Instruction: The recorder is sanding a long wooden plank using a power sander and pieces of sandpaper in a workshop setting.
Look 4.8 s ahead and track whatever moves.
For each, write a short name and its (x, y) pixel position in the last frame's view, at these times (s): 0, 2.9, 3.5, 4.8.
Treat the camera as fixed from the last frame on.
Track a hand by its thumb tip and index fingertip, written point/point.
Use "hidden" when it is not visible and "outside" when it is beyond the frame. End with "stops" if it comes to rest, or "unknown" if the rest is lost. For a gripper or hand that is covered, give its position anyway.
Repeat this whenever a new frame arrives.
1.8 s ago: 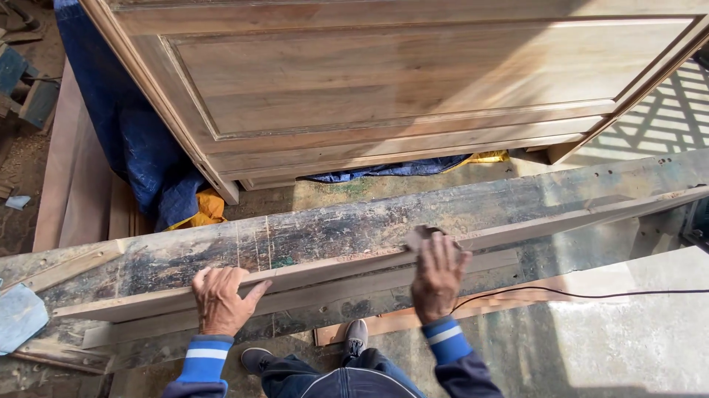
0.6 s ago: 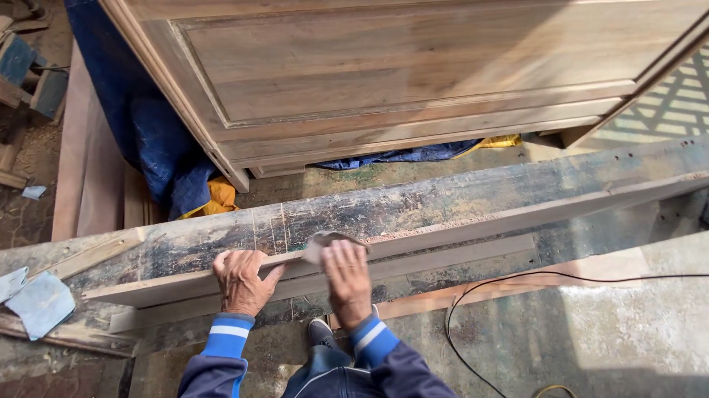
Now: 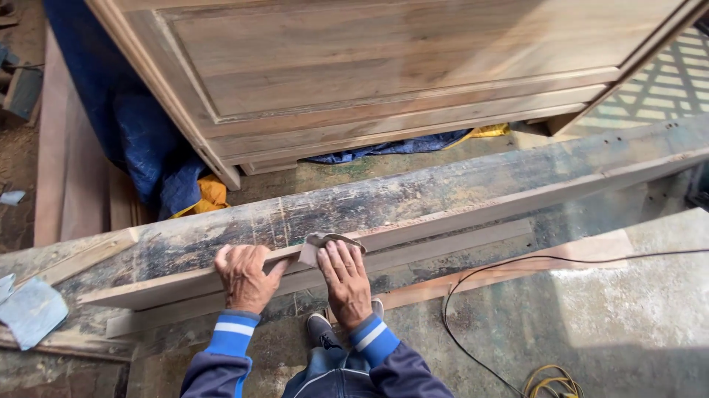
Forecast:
long wooden plank: (410, 235) (500, 218) (476, 213) (478, 211)
folded brown sandpaper: (329, 248) (694, 147) (619, 166) (586, 181)
left hand: (290, 261)/(268, 256) (353, 271)/(340, 259) (430, 237)/(415, 228) (417, 238)/(401, 226)
right hand: (341, 265)/(333, 244) (672, 164)/(677, 150) (603, 184)/(606, 170) (582, 195)/(588, 179)

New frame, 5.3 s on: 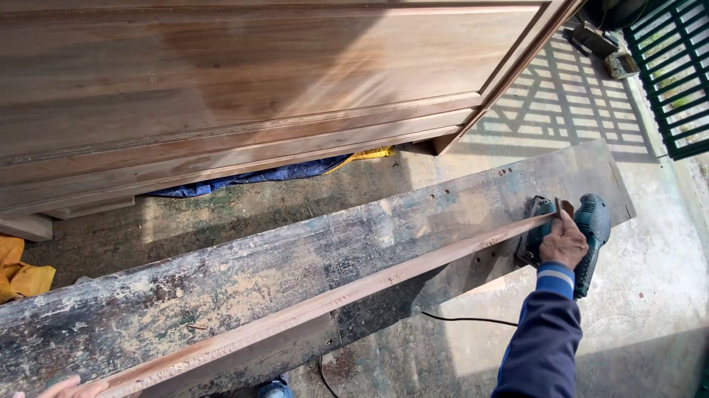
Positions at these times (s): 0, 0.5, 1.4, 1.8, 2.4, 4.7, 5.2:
long wooden plank: (282, 323) (286, 322) outside (155, 341) (68, 375) outside outside
folded brown sandpaper: (563, 210) (435, 260) (178, 346) (255, 275) (261, 250) hidden hidden
right hand: (558, 217)/(560, 207) (438, 279)/(437, 262) (193, 363)/(181, 350) (256, 265)/(253, 258) (267, 252)/(270, 248) unknown

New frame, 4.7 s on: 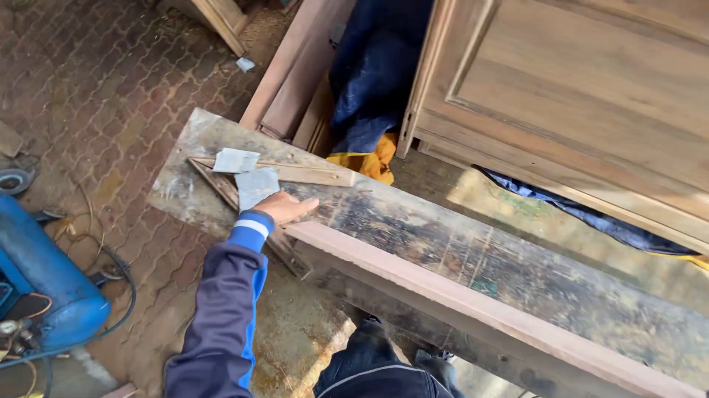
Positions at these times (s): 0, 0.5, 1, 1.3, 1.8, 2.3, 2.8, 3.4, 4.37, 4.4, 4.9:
long wooden plank: (510, 329) (488, 314) (533, 346) (493, 329) (461, 310) (470, 313) (470, 312) (558, 349) (617, 379) stops
folded brown sandpaper: hidden hidden hidden (485, 301) (382, 258) (383, 266) (366, 256) (476, 301) (489, 306) (490, 306) (507, 313)
left hand: (312, 210)/(299, 215) (324, 246)/(316, 229) (322, 252)/(324, 229) (323, 251)/(324, 236) (323, 247)/(325, 234) (319, 249)/(323, 236) (322, 241)/(325, 235) (317, 249)/(323, 234) (401, 292)/(390, 276) stops

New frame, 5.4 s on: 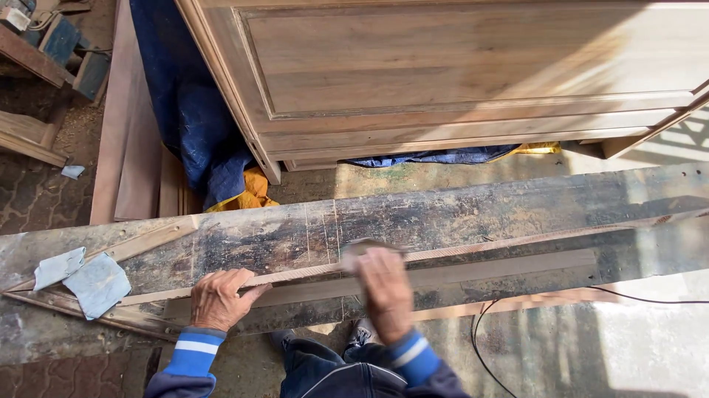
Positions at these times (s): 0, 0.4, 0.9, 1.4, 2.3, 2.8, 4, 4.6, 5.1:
long wooden plank: (427, 255) (420, 254) (413, 257) (399, 257) (423, 249) (450, 250) (497, 240) (469, 250) (478, 245)
folded brown sandpaper: (369, 254) (458, 241) (438, 240) (436, 245) (398, 248) (480, 241) (485, 245) (486, 244) (471, 246)
left hand: (268, 289)/(248, 283) (268, 289)/(249, 279) (265, 293)/(249, 283) (265, 296)/(250, 281) (263, 290)/(245, 282) (379, 287)/(366, 231) (436, 260)/(414, 255) (436, 272)/(415, 264) (432, 265)/(413, 259)
right hand: (379, 271)/(369, 254) (430, 256)/(427, 243) (420, 250)/(413, 244) (424, 257)/(415, 249) (395, 268)/(392, 250) (468, 257)/(471, 240) (492, 263)/(486, 242) (498, 250)/(491, 249) (480, 262)/(476, 244)

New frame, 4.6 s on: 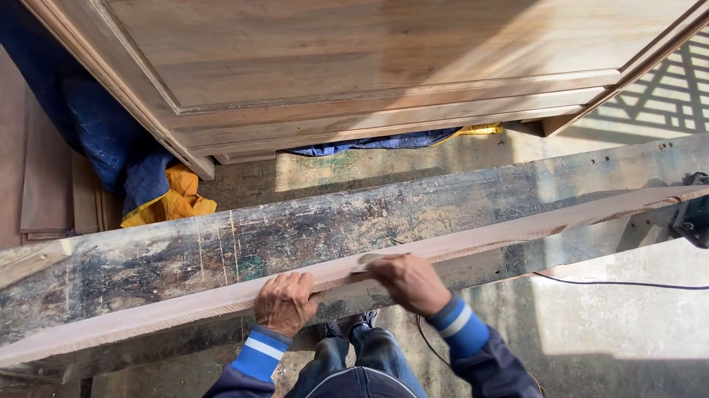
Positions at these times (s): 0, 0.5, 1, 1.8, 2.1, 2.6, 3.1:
long wooden plank: (360, 269) (368, 263) (392, 257) (500, 228) (501, 230) (511, 228) (498, 231)
folded brown sandpaper: (374, 263) (357, 268) (417, 244) (602, 202) (543, 218) (630, 201) (666, 190)
left hand: (328, 293)/(304, 287) (324, 286)/(303, 281) (325, 280)/(298, 280) (467, 245)/(443, 241) (463, 249)/(443, 235) (447, 256)/(430, 249) (408, 261)/(392, 255)
right hand: (385, 270)/(380, 267) (366, 284)/(361, 266) (427, 258)/(428, 240) (595, 218)/(601, 204) (555, 229)/(561, 212) (632, 209)/(641, 197) (670, 196)/(678, 184)

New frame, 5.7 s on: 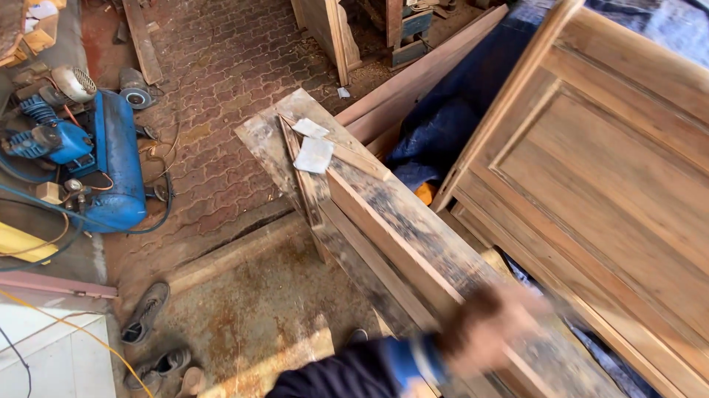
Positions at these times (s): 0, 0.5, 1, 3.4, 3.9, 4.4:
long wooden plank: hidden hidden (436, 338) (249, 101) (308, 85) (346, 89)
folded brown sandpaper: (530, 305) (337, 162) (330, 166) hidden hidden hidden
left hand: (481, 270)/(482, 267) (333, 163)/(327, 158) (325, 202)/(327, 206) unknown

